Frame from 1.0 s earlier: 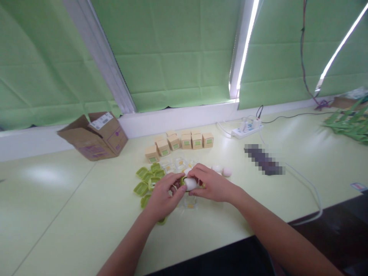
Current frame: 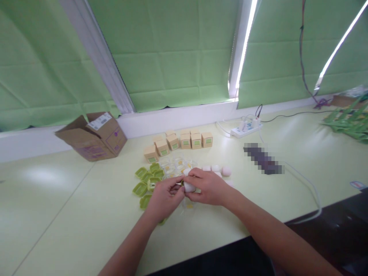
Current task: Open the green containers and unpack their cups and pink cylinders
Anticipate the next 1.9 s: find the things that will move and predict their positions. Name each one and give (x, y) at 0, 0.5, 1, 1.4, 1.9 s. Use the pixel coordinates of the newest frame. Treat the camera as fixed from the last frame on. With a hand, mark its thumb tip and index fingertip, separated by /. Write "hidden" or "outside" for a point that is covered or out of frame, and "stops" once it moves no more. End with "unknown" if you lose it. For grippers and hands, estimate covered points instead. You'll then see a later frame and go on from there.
pale pink cylinder: (189, 186) (189, 186) (191, 183) (191, 183) (197, 174)
left hand: (181, 189)/(189, 180) (180, 189)/(189, 180) (184, 191)/(188, 176) (183, 192)/(187, 177) (182, 189)/(182, 174)
right hand: (187, 193)/(183, 184) (189, 192)/(184, 184) (191, 189)/(186, 179) (191, 190)/(188, 180) (196, 180)/(194, 170)

